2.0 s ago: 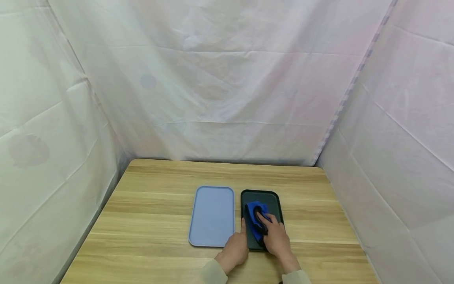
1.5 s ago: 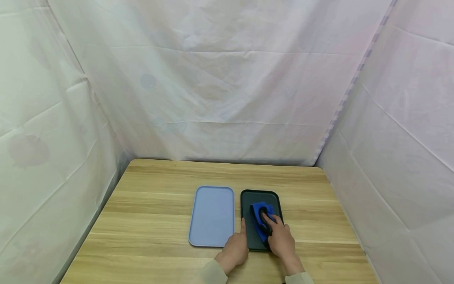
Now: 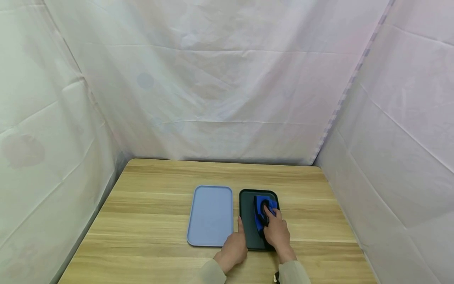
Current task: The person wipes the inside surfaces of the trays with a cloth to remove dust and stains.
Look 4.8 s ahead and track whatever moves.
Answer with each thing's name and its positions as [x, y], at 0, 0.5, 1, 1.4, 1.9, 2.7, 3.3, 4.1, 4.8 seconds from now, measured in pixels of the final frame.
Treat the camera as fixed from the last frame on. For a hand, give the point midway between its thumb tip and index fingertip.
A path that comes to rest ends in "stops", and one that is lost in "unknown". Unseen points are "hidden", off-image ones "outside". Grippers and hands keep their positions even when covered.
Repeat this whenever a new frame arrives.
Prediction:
blue cloth with black trim: [266, 214] [266, 211] [266, 209] [266, 207] [265, 207] [255, 207] [253, 207] [254, 214] [254, 218]
right hand: [267, 218] [266, 215] [266, 211] [264, 210] [263, 210] [253, 209] [250, 210] [251, 219] [252, 224]

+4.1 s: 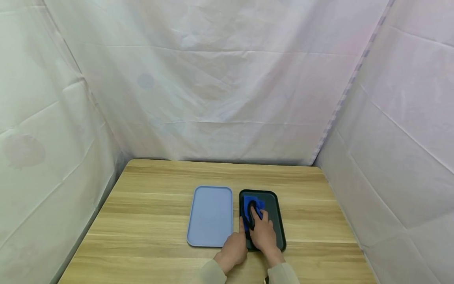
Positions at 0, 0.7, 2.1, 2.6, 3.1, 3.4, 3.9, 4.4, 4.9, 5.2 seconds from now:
blue cloth with black trim: [254, 215] [254, 219] [253, 217] [254, 215] [259, 211] [267, 207] [280, 206] [292, 205] [298, 206] [299, 207]
right hand: [251, 220] [252, 225] [255, 220] [256, 219] [263, 214] [271, 211] [285, 209] [297, 208] [305, 209] [303, 212]

